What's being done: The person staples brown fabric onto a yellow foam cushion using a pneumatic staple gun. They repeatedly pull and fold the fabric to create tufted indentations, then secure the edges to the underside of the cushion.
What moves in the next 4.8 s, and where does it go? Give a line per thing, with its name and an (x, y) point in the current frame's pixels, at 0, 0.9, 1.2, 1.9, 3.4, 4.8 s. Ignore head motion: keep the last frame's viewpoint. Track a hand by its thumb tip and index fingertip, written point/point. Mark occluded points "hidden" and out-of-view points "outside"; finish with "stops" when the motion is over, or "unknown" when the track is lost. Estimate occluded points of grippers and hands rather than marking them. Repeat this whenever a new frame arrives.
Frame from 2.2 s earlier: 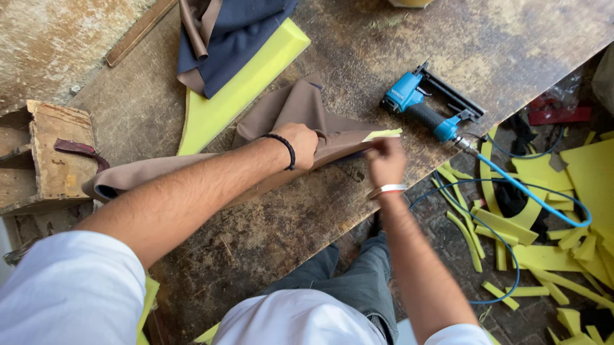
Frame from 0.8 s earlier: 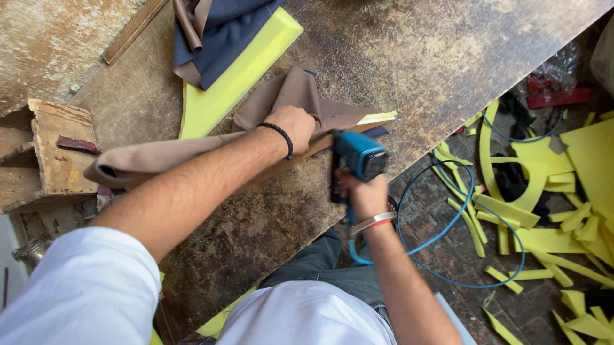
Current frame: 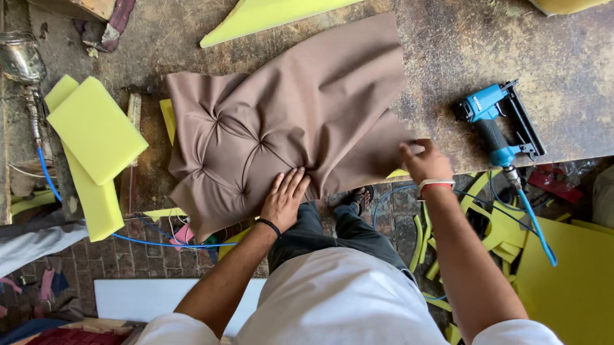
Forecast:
foam cushion panel with brown tufted fabric: (283, 129) (296, 131) (295, 130) (294, 131) (241, 154) (282, 105)
left hand: (297, 201)/(307, 175) (320, 192)/(315, 160) (319, 191)/(315, 160) (297, 193)/(309, 169) (238, 148)/(255, 122) (392, 113)/(397, 95)
right hand: (404, 144)/(421, 141) (417, 163)/(423, 163) (412, 163)/(422, 160) (410, 161)/(430, 153) (427, 141)/(439, 136) (413, 111)/(411, 112)

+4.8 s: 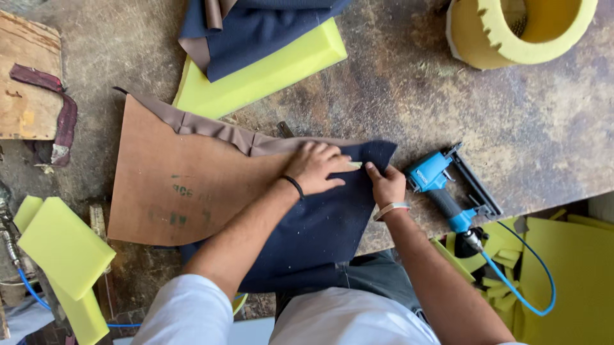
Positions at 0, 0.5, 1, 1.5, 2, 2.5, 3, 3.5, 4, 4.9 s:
blue pneumatic staple gun: (446, 187) (446, 187) (446, 187) (446, 187) (382, 205) (354, 200) (442, 162) (431, 142) (350, 150) (115, 211)
foam cushion panel with brown tufted fabric: (235, 187) (235, 192) (228, 192) (235, 197) (235, 199) (235, 196) (234, 184) (224, 173) (220, 174) (219, 135)
left hand: (344, 177)/(346, 158) (343, 166)/(346, 165) (345, 164)/(350, 151) (353, 167)/(338, 160) (352, 166)/(342, 158) (353, 165)/(342, 157) (348, 152)/(340, 147) (349, 141)/(346, 140) (207, 217)/(186, 224) (138, 252)/(133, 232)
right hand: (368, 164)/(368, 163) (377, 169)/(377, 169) (345, 176)/(350, 173) (382, 198)/(400, 188) (376, 216)/(389, 216) (351, 214)/(357, 221) (427, 181)/(460, 155) (421, 164)/(444, 139) (346, 148)/(341, 138) (159, 182)/(154, 174)

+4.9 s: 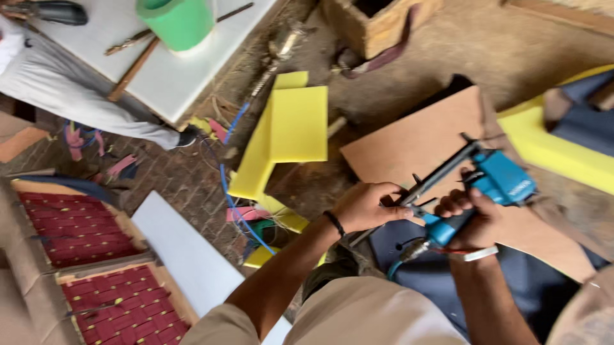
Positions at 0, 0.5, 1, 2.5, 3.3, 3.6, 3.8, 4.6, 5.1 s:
blue pneumatic staple gun: (475, 192) (404, 145) (345, 99) (263, 83) (262, 83) (266, 92) (276, 104) (389, 169) (432, 209)
strip of staples: hidden hidden hidden hidden (170, 22) (216, 61) (237, 78) hidden hidden
left hand: (410, 219)/(402, 196) (351, 187)/(344, 178) (260, 99)/(261, 98) (202, 41)/(196, 43) (165, 19)/(153, 15) (215, 56)/(211, 45) (241, 77)/(237, 66) (334, 149)/(350, 167) (385, 185)/(391, 203)
right hand: (475, 191)/(464, 178) (410, 148)/(398, 133) (343, 99)/(339, 88) (253, 78)/(255, 76) (251, 79)/(252, 74) (257, 89)/(257, 81) (267, 103)/(266, 93) (386, 175)/(384, 153) (406, 211)/(412, 208)

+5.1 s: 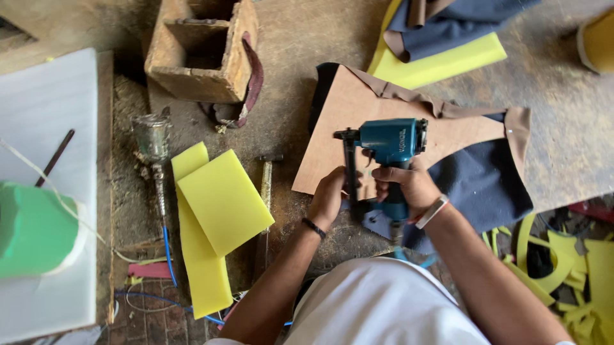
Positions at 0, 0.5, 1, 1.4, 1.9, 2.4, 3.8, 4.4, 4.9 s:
blue pneumatic staple gun: (386, 158) (482, 151) (497, 111) (501, 120) stops
foam cushion panel with brown tufted fabric: (427, 149) (400, 153) (361, 160) (351, 160) (298, 108) (331, 181) (331, 194) stops
left hand: (342, 172)/(356, 180) (349, 186)/(354, 188) (349, 194)/(343, 195) (317, 192)/(320, 197) (331, 51)/(290, 33) (420, 229)/(426, 223) (403, 218)/(409, 212) (408, 215)/(410, 212) (411, 219)/(415, 209)
right hand: (377, 175)/(377, 170) (480, 163)/(484, 148) (503, 119)/(506, 97) (400, 106)/(402, 92) (359, 126)/(353, 126) (476, 215)/(464, 214) (433, 225)/(428, 221) (430, 238)/(427, 233) (425, 218)/(422, 214)

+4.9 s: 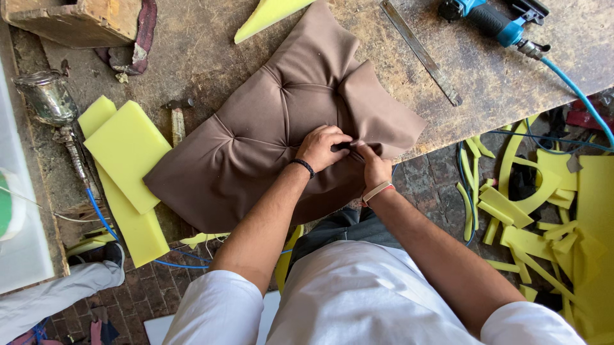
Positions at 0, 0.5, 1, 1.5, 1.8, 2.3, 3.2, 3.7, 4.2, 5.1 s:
foam cushion panel with brown tufted fabric: (290, 129) (289, 131) (289, 131) (292, 130) (293, 130) (293, 133) (294, 137) (293, 133) (320, 125) (323, 54)
left hand: (345, 151)/(349, 140) (346, 151)/(348, 148) (346, 154)/(352, 149) (347, 152)/(354, 144) (348, 154)/(354, 144) (348, 154)/(355, 148) (341, 200)/(361, 179) (330, 196)/(345, 164) (337, 172)/(339, 137) (308, 6)/outside
right hand: (361, 148)/(362, 144) (368, 169)/(367, 165) (375, 175)/(374, 171) (419, 137)/(420, 137) (371, 167)/(371, 168) (369, 169)/(365, 171) (364, 181)/(367, 178) (360, 177)/(364, 173) (392, 155)/(388, 155) (320, 11)/(305, 12)

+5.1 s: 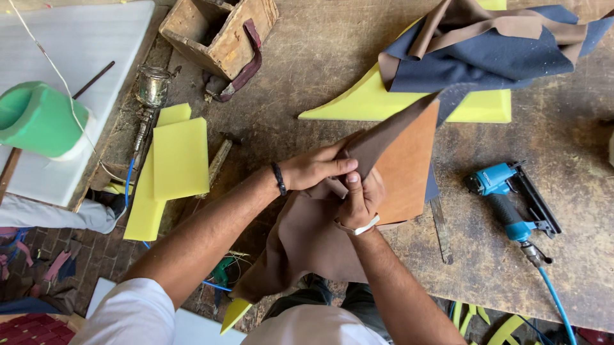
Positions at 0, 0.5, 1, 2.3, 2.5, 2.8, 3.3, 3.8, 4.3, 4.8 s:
blue pneumatic staple gun: (510, 196) (512, 194) (468, 202) (468, 207) stops
foam cushion panel with brown tufted fabric: (345, 196) (353, 209) (354, 182) (325, 188) (325, 196) (324, 200) (317, 189) (340, 180) (339, 190) (330, 197)
left hand: (351, 161)/(364, 142) (362, 200)/(353, 174) (363, 167)/(356, 124) (340, 190)/(330, 158) (354, 196)/(345, 160) (350, 204)/(341, 157) (342, 185)/(342, 149) (382, 172)/(402, 135) (404, 137)/(401, 129) (391, 130)/(383, 122)
right hand: (354, 174)/(346, 164) (479, 201)/(503, 197) (451, 222)/(465, 213) (441, 189)/(463, 131) (430, 157)/(407, 143) (402, 157)/(398, 159) (403, 151)/(400, 153) (416, 167)/(417, 155) (411, 151)/(409, 145) (432, 213)/(460, 194)

